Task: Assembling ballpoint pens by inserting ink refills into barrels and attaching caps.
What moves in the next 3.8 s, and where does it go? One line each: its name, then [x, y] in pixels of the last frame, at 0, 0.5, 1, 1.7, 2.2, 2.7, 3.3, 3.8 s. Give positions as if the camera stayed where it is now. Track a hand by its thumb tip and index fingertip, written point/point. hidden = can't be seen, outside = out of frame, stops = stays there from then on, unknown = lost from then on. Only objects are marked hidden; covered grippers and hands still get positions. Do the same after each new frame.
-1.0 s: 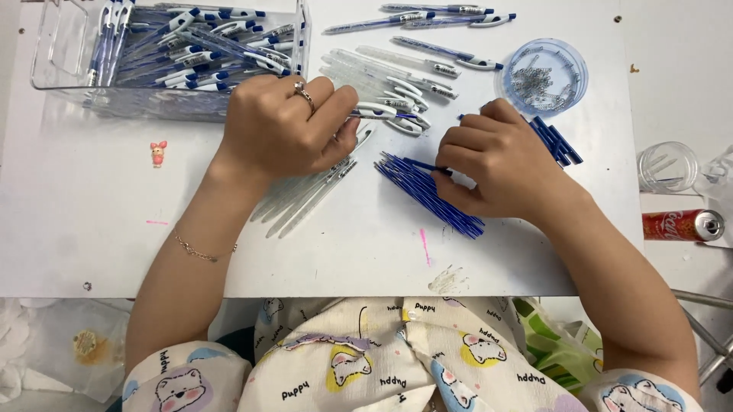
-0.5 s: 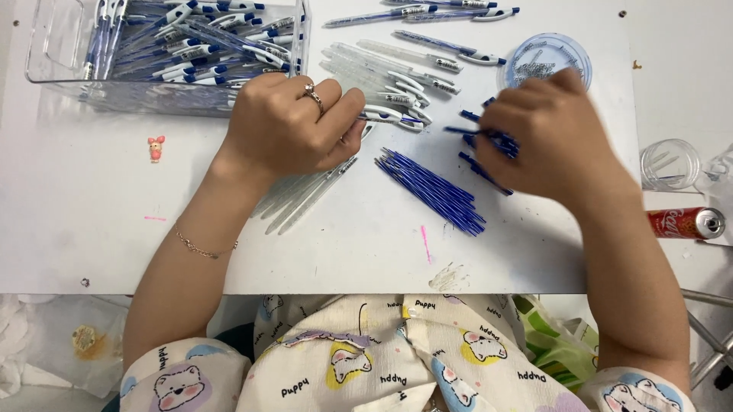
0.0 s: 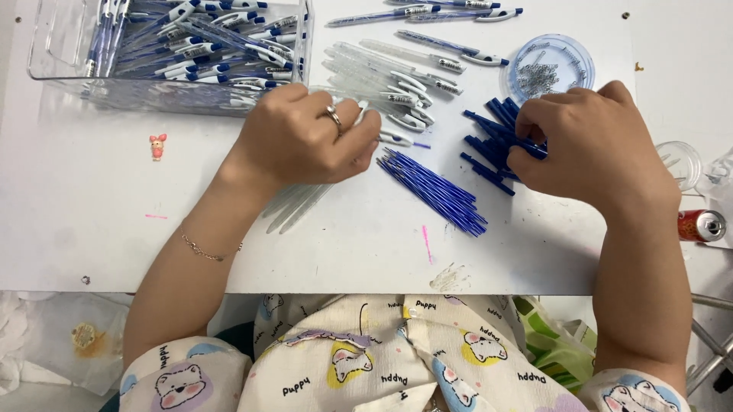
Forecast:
dark blue plastic plunger tube: [529, 147] [552, 164] stops
clear pen barrel with white clip: [385, 135] [392, 173] [387, 168] [384, 152] [383, 146] [387, 132] [401, 79] [394, 77]
blue ink refill: [419, 145] hidden hidden hidden hidden [423, 246] [423, 246] [412, 232]
left hand: [358, 119]/[357, 126] [361, 139]/[369, 150] [367, 135]/[343, 158] [358, 117]/[339, 146] [363, 116]/[337, 143] [350, 100]/[354, 124] [344, 87]/[381, 81] [338, 87]/[365, 84]
right hand: [520, 147]/[531, 143] [423, 215]/[413, 166] [419, 210]/[409, 181] [376, 223]/[362, 208] [382, 207]/[374, 206] [535, 79]/[529, 76] [422, 251]/[410, 239] [427, 234]/[411, 222]

